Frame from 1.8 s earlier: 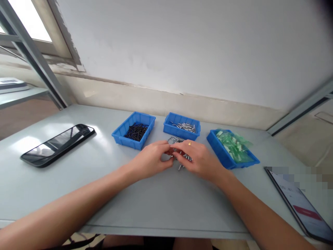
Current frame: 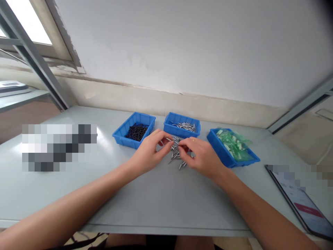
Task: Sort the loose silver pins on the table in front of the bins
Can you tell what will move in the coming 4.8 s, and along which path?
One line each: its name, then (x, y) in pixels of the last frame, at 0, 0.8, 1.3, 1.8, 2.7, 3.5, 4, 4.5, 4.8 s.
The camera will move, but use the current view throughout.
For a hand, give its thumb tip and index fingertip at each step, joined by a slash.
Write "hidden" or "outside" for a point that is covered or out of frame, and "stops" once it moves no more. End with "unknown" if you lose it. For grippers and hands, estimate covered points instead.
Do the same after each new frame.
silver metal pin: (170, 141) (177, 145) (176, 146) (175, 148) (175, 148) (175, 148) (178, 144) stops
left hand: (171, 143)/(172, 144) (174, 150)/(177, 149) (175, 149)/(176, 148) (173, 153)/(175, 153) (172, 153)/(175, 153) (172, 152)/(175, 152) (174, 149)/(175, 149) (174, 145)/(175, 147) (176, 148)/(174, 151)
right hand: (181, 149)/(179, 151) (184, 148)/(181, 149) (178, 152)/(177, 156) (180, 151)/(175, 150) (180, 150)/(176, 151) (180, 150)/(176, 150) (183, 146)/(180, 145) (177, 152)/(177, 156) (181, 148)/(175, 144)

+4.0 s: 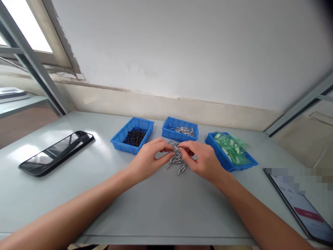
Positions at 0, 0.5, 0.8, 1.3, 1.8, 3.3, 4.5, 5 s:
silver metal pin: (176, 149) (174, 151) (175, 151) (174, 149) (174, 147) hidden (168, 171) hidden
left hand: (173, 154)/(174, 154) (173, 150)/(173, 153) (175, 154)/(173, 157) (172, 151)/(173, 153) (172, 151)/(173, 151) (168, 162)/(168, 163) (166, 178)/(166, 169) unknown
right hand: (182, 151)/(178, 151) (175, 158)/(176, 161) (179, 153)/(174, 149) (177, 155)/(174, 154) (180, 150)/(175, 150) (178, 150)/(173, 148) (168, 179)/(167, 168) unknown

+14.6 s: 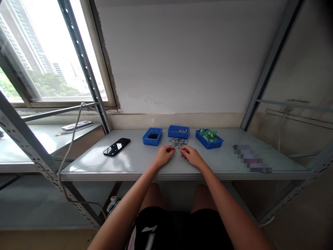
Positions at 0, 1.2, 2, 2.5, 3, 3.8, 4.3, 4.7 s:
right hand: (181, 151)/(180, 153) (180, 151)/(179, 151) (186, 137)/(187, 135) unknown

